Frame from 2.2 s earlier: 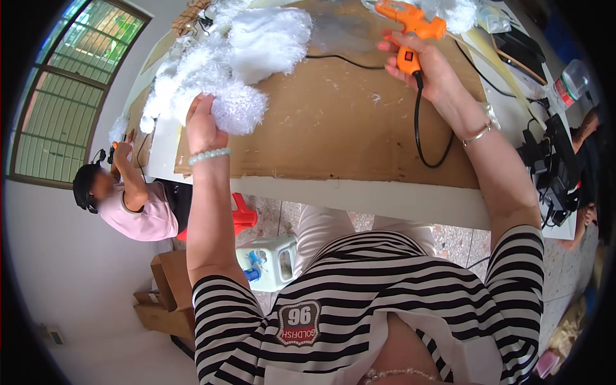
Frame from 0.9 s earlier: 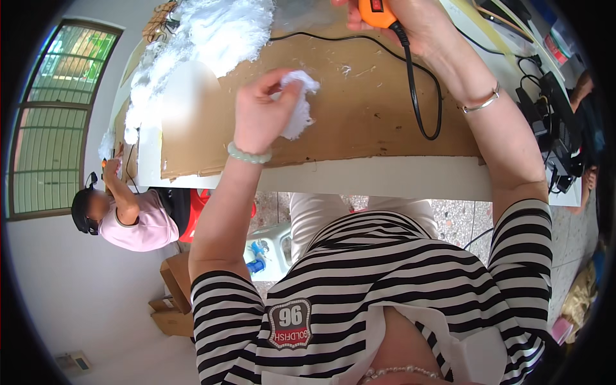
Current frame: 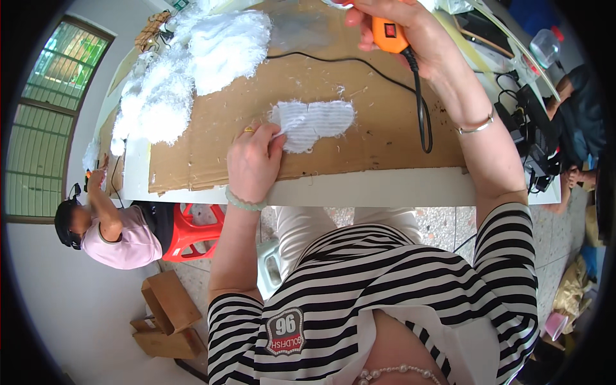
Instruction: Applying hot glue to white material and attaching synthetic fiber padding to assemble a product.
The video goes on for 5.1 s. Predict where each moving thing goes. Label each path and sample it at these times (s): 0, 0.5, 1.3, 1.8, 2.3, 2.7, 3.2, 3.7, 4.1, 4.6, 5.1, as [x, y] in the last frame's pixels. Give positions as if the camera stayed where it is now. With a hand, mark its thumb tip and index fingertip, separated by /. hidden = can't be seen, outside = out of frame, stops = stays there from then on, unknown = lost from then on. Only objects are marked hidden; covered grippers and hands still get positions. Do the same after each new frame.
orange hot glue gun: [387, 29] [430, 39] [433, 63] [431, 67] [435, 62] [429, 62] [431, 63] [429, 63] [399, 62] [355, 67] [352, 71]
clear plastic sheet: hidden hidden [313, 38] [307, 37] [276, 3] [294, 114] [298, 121] [302, 126] [299, 125] [303, 125] hidden
left hand: [280, 139]/[276, 130] [284, 144]/[277, 120] [298, 38]/[294, 24] [295, 27]/[287, 18] outside [267, 99]/[273, 92] [270, 106]/[278, 100] [279, 115]/[278, 106] [266, 120]/[270, 106] [271, 123]/[272, 106] [283, 160]/[276, 147]
right hand: outside [422, 63]/[397, 44] [424, 86]/[403, 73] [419, 90]/[400, 78] [422, 82]/[404, 72] [420, 84]/[401, 78] [420, 85]/[402, 77] [420, 87]/[400, 77] [387, 87]/[365, 77] [340, 89]/[329, 81] [341, 94]/[330, 86]

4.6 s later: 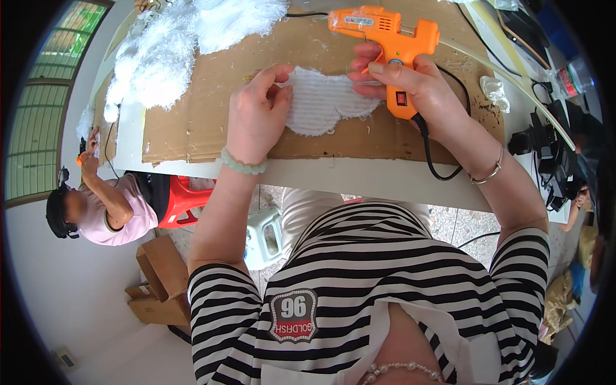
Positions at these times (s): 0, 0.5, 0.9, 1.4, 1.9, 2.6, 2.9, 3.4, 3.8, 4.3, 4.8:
orange hot glue gun: [395, 40] [389, 44] [389, 45] [394, 47] [380, 59] [369, 66] [361, 64] [361, 66] [365, 68] [387, 68] [387, 68]
left hand: [284, 90]/[288, 72] [298, 135]/[291, 120] [326, 158]/[313, 129] [330, 155]/[316, 123] [321, 151]/[307, 123] [340, 159]/[322, 124] [340, 160]/[323, 126] [342, 160]/[327, 126] [341, 159]/[327, 127] stops
right hand: [376, 63]/[360, 50] [375, 68]/[360, 56] [376, 70]/[359, 58] [385, 86]/[363, 67] [376, 92]/[366, 76] [372, 102]/[370, 87] [362, 97]/[363, 84] [364, 97]/[364, 78] [369, 96]/[371, 77] [393, 99]/[398, 81] [395, 101]/[402, 84]

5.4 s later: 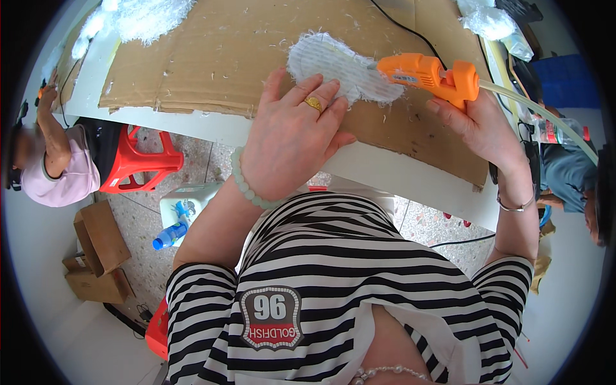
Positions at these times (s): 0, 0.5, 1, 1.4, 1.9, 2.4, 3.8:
orange hot glue gun: [433, 76] [446, 80] [455, 84] [453, 83] [406, 56] [377, 36] [441, 66]
left hand: [344, 136]/[341, 103] [340, 135]/[337, 103] [340, 134]/[338, 103] [341, 133]/[339, 102] [342, 135]/[341, 102] [344, 139]/[342, 105] [315, 35]/[318, 36]
right hand: [436, 108]/[440, 87] [446, 110]/[449, 98] [454, 113]/[457, 96] [451, 112]/[454, 93] [410, 85]/[417, 70] [379, 61]/[396, 56] [443, 65]/[410, 65]

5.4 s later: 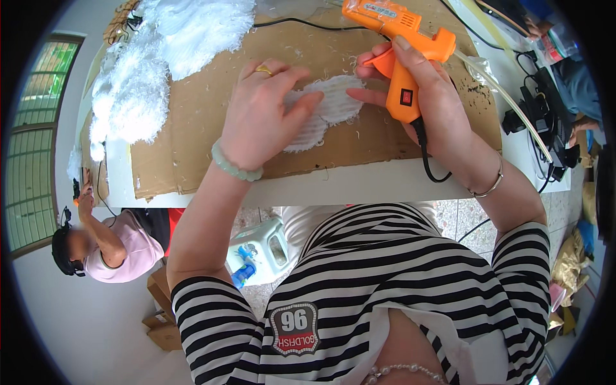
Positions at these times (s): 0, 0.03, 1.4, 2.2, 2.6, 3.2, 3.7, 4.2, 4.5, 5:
orange hot glue gun: [404, 35] [406, 35] [407, 32] [387, 36] [391, 36] [337, 83] [334, 73] [330, 76] [330, 82] [338, 91]
white furry fabric piece: [316, 108] [316, 108] [307, 106] [312, 110] [302, 115] stops
left hand: [311, 95]/[306, 77] [314, 96]/[308, 78] [338, 116]/[350, 100] [326, 131]/[322, 104] [249, 112]/[251, 99] [256, 94]/[257, 93] [257, 91]/[260, 91] [259, 92]/[266, 91] [259, 91]/[262, 90] [257, 91]/[259, 88]
right hand: [401, 38]/[371, 52] [403, 39]/[372, 52] [394, 37]/[371, 49] [381, 41]/[359, 53] [385, 40]/[363, 54] [341, 117]/[334, 109] [333, 108]/[338, 99] [332, 107]/[343, 100] [336, 113]/[344, 105] [344, 125]/[352, 112]

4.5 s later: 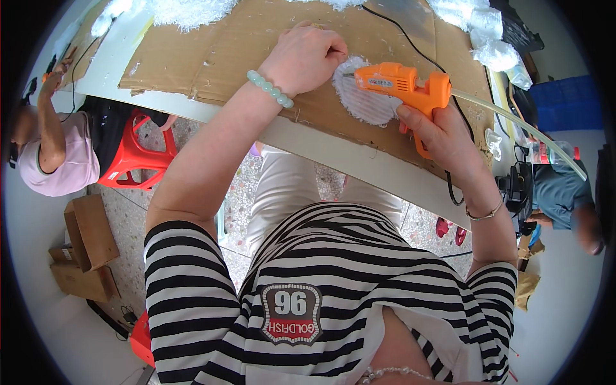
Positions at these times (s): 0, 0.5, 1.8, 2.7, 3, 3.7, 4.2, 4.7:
orange hot glue gun: [408, 88] [411, 97] [447, 78] [443, 82] stops
white furry fabric piece: [373, 97] [373, 97] [373, 97] [391, 98] [406, 97] stops
left hand: [336, 54]/[337, 55] [336, 52]/[336, 52] [315, 50]/[319, 49] [338, 60]/[354, 63] [307, 62]/[318, 58] [331, 49]/[334, 44] [316, 47]/[339, 36] [334, 89]/[341, 84]
right hand: [401, 111]/[402, 109] [404, 123]/[407, 118] [449, 90]/[426, 99] [445, 86]/[420, 93] [446, 86]/[421, 91] stops

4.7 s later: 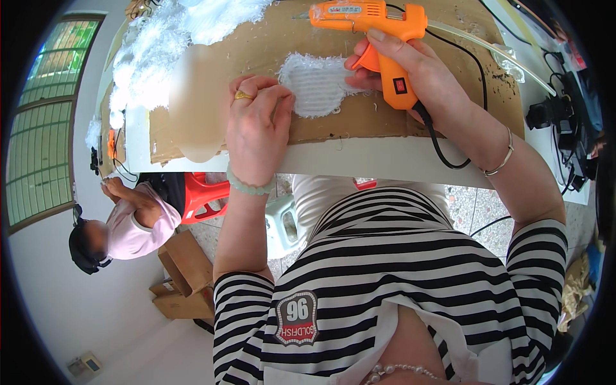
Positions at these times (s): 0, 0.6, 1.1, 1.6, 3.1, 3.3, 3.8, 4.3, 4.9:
orange hot glue gun: [381, 23] [386, 20] [371, 74] [354, 72] [398, 78] [409, 74] [411, 71] [415, 62] [411, 61]
left hand: [286, 98]/[286, 91] [293, 116]/[284, 112] [283, 106]/[283, 106] [284, 106]/[283, 106] [284, 100]/[283, 97] [284, 101]/[282, 97] [288, 99]/[287, 98] stops
right hand: [374, 30]/[359, 51] [386, 27]/[357, 47] [369, 106]/[367, 98] [353, 104]/[364, 104] [402, 108]/[409, 105] [409, 98]/[423, 111] [411, 97]/[421, 101] [414, 89]/[421, 87] [418, 96]/[416, 82]

